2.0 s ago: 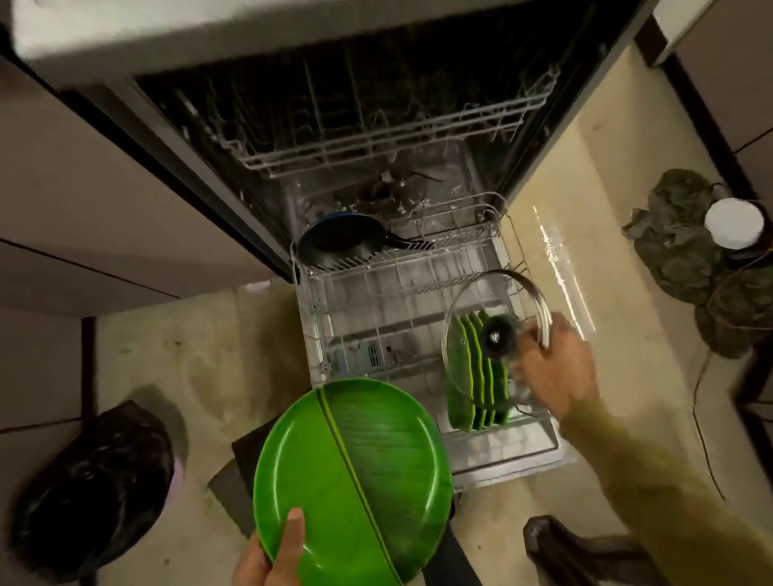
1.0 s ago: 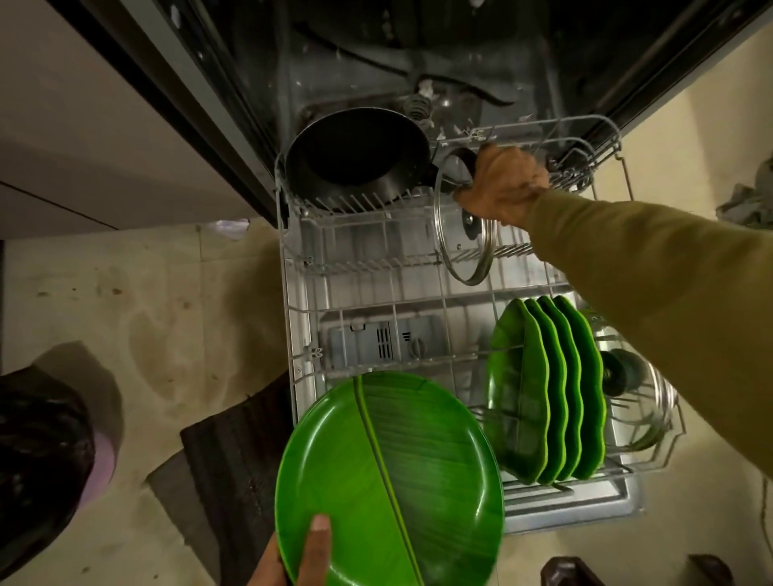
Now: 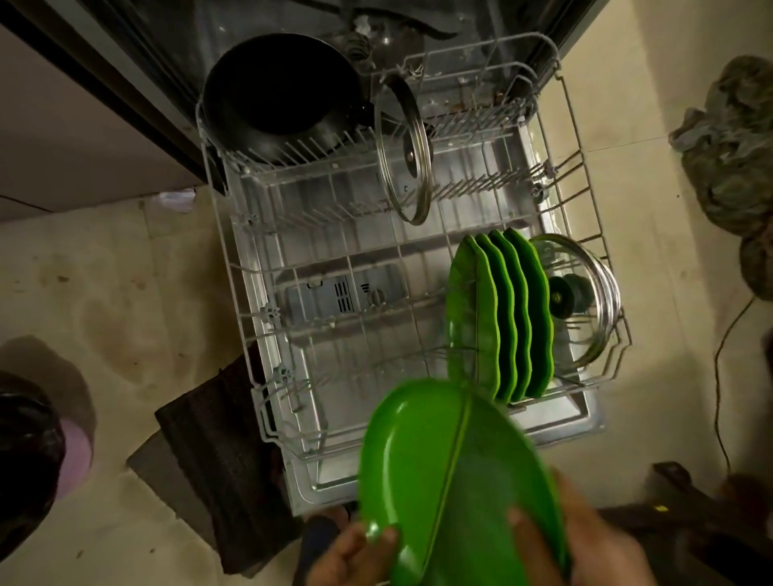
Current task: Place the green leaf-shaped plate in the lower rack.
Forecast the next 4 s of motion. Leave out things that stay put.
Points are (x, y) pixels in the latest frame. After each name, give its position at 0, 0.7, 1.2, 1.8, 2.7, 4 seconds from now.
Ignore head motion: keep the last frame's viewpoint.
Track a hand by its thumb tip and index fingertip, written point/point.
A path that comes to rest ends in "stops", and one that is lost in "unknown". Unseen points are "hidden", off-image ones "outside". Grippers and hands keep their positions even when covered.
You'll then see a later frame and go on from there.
green leaf-patterned round plate: (461, 489) (503, 336) (484, 341) (459, 335) stops
left hand: (440, 515)/(418, 521) (364, 527)/(380, 532) (374, 525)/(392, 531) (375, 531)/(391, 535) (386, 520)/(401, 523) outside
right hand: (485, 451)/(487, 444) (532, 347)/(537, 261) (507, 338)/(520, 267) (484, 318)/(488, 271) (466, 395)/(496, 340) (495, 438)/(518, 375)

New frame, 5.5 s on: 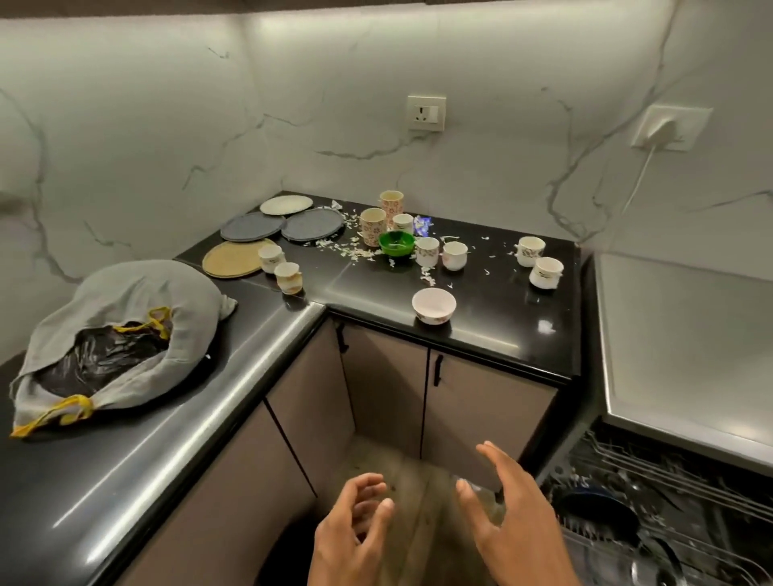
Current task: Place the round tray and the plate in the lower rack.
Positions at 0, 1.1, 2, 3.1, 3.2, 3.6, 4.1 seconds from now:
gray speckled round tray: (251, 226) (251, 226) (251, 226) (253, 206) (265, 206) (327, 224) (351, 224)
left hand: (392, 510)/(389, 489) (383, 304)/(381, 293) (293, 229)/(292, 224) (246, 215)/(247, 215) (257, 217)/(258, 216) (283, 218)/(290, 224) (291, 234)/(284, 237)
right hand: (458, 481)/(475, 437) (425, 279)/(430, 261) (329, 225)/(332, 213) (324, 219)/(327, 216) (326, 212)/(329, 215) (341, 217)/(343, 221) (364, 219)/(368, 223)

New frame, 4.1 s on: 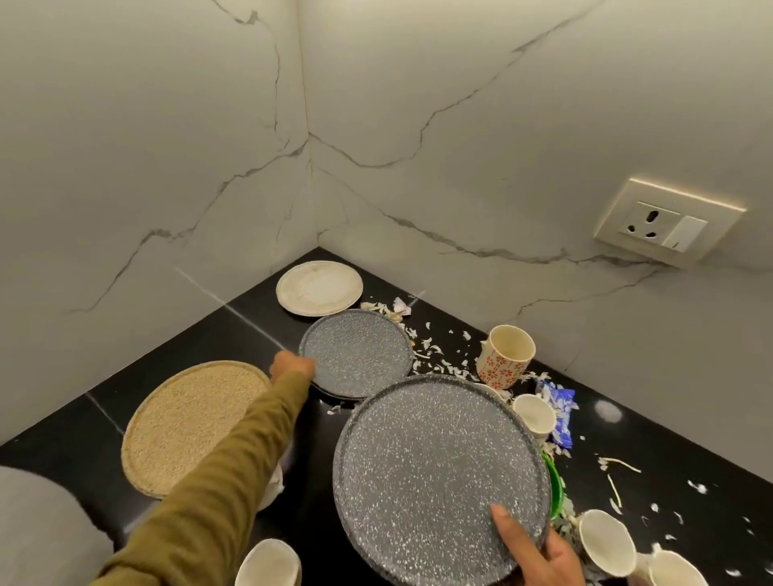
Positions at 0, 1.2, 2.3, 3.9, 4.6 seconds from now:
gray speckled round tray: (356, 353) (363, 517) (199, 511) (248, 550) hidden
tan speckled round tray: (193, 423) (193, 423) (203, 385) (380, 534) (330, 524)
left hand: (311, 367)/(298, 363) (297, 497)/(265, 462) (122, 534)/(99, 534) (267, 497)/(266, 483) (237, 495)/(258, 475)
right hand: (484, 510)/(486, 502) outside/(439, 476) (271, 389)/(273, 395) (454, 496)/(456, 451) (402, 491)/(412, 432)

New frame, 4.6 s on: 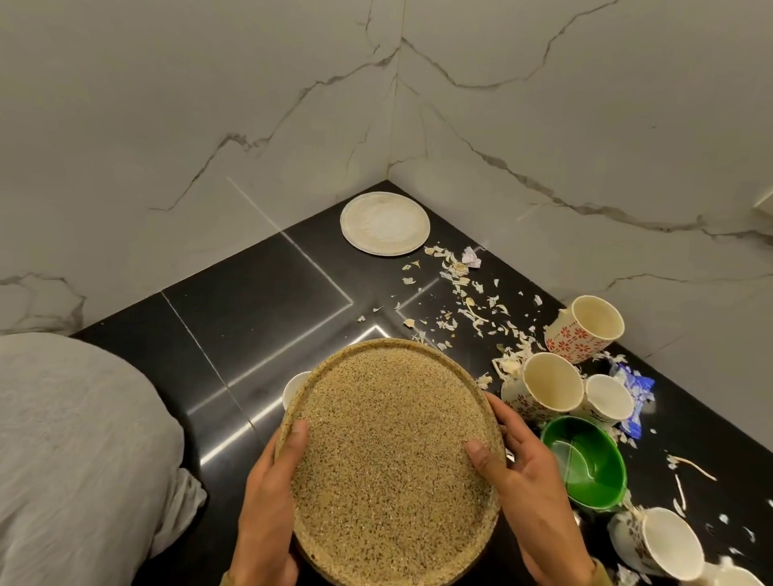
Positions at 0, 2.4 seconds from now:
tan speckled round tray: (390, 463) (422, 558)
off-white round plate: (385, 224) outside
left hand: (306, 418)/(322, 401) (370, 520)/(365, 475)
right hand: (466, 447)/(482, 390) (711, 524)/(685, 496)

